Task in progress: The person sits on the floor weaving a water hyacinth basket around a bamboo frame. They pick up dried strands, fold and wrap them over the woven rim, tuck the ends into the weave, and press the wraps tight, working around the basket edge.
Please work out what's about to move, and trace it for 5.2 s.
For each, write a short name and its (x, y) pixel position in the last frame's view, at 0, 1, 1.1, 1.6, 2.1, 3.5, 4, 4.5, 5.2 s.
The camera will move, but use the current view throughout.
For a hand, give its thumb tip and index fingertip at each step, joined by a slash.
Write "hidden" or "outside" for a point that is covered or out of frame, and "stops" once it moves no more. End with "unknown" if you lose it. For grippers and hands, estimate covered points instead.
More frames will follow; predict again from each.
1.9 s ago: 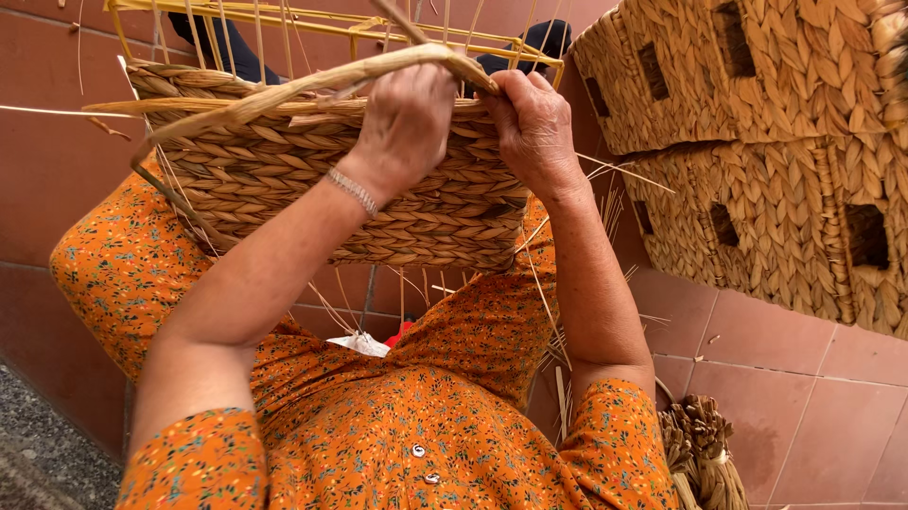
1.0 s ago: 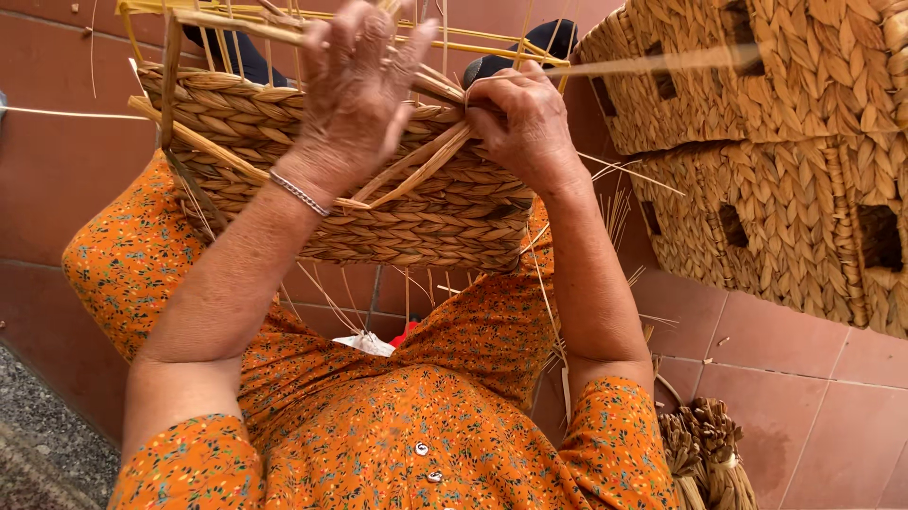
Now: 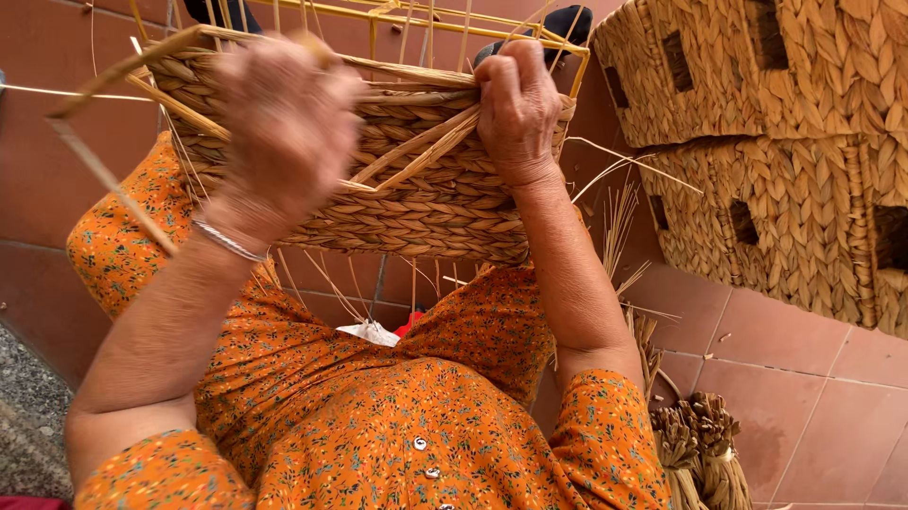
long golden water hyacinth strand: (191, 34) (256, 58) (262, 51) (247, 1) (225, 83) (218, 49) (204, 63) outside (210, 144)
left hand: (351, 121)/(347, 92) (464, 65)/(449, 70) (468, 59)/(453, 71) (422, 100)/(433, 113) (370, 68)/(357, 84) (387, 172)/(390, 103) (345, 147)/(333, 131) (421, 117)/(425, 104) (400, 90)/(430, 106)
right hand: (493, 59)/(488, 74) (487, 83)/(491, 73) (488, 84)/(490, 73) (472, 74)/(481, 52) (466, 68)/(473, 74) (535, 87)/(580, 36) (467, 102)/(447, 50) (460, 83)/(464, 71) (447, 68)/(456, 55)

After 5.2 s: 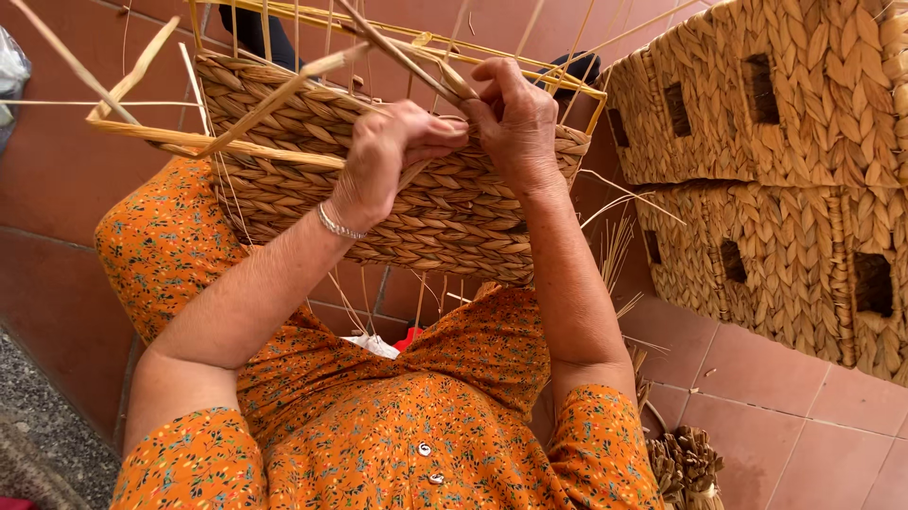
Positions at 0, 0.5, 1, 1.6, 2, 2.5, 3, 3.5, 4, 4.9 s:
long golden water hyacinth strand: (234, 146) (220, 123) (281, 132) (303, 123) (227, 77) (260, 41) (201, 49) (185, 127) (244, 102) (223, 86)
left hand: (423, 111)/(449, 128) (387, 97)/(372, 113) (135, 76)/(140, 70) (334, 115)/(325, 118) (394, 137)/(404, 130) (424, 66)/(426, 79) (413, 117)/(415, 69) (412, 127)/(399, 116) (304, 119)/(276, 100) (380, 82)/(373, 76)
right hand: (465, 95)/(474, 84) (465, 88)/(474, 101) (471, 83)/(480, 91) (469, 136)/(461, 101) (464, 99)/(468, 94) (463, 103)/(463, 92) (450, 108)/(446, 98) (450, 91)/(463, 105) (448, 85)/(469, 68) (428, 119)/(433, 98)

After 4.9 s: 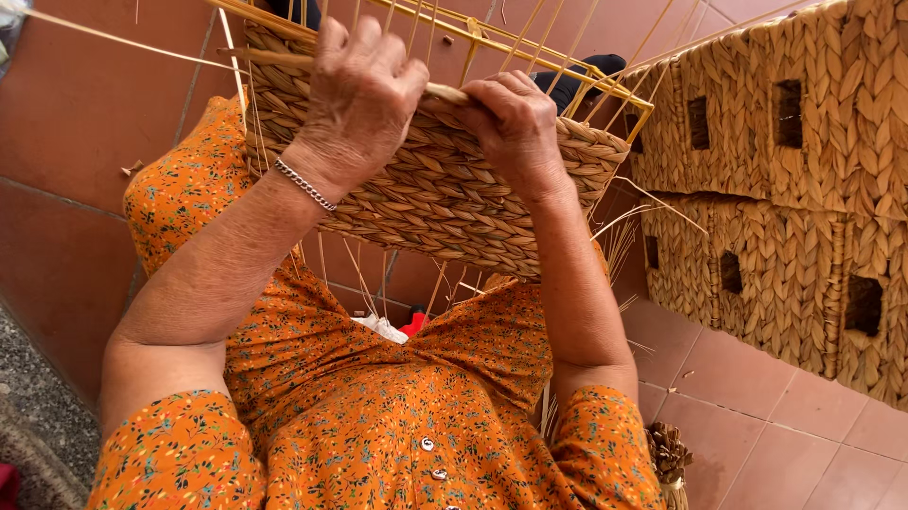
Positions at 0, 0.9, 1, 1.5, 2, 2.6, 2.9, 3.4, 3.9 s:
long golden water hyacinth strand: (298, 60) (282, 31) stops
pale water hyacinth strand: hidden (518, 28) (496, 25) (331, 106) (570, 241) (589, 107) (567, 114) (506, 90) (459, 70)
left hand: (416, 65)/(410, 58) (452, 76)/(464, 77) (463, 69)/(473, 78) (452, 53)/(458, 43) (437, 96)/(452, 72) (397, 58)/(402, 63) (432, 86)/(419, 74) (346, 54)/(349, 50) (298, 20)/(317, 42)
right hand: (460, 108)/(468, 88) (461, 86)/(475, 85) (454, 91)/(464, 95) (475, 95)/(496, 55) (473, 89)/(474, 75) (705, 133)/(704, 126) (655, 135)/(659, 127) (621, 140)/(622, 136) (638, 140)/(644, 132)

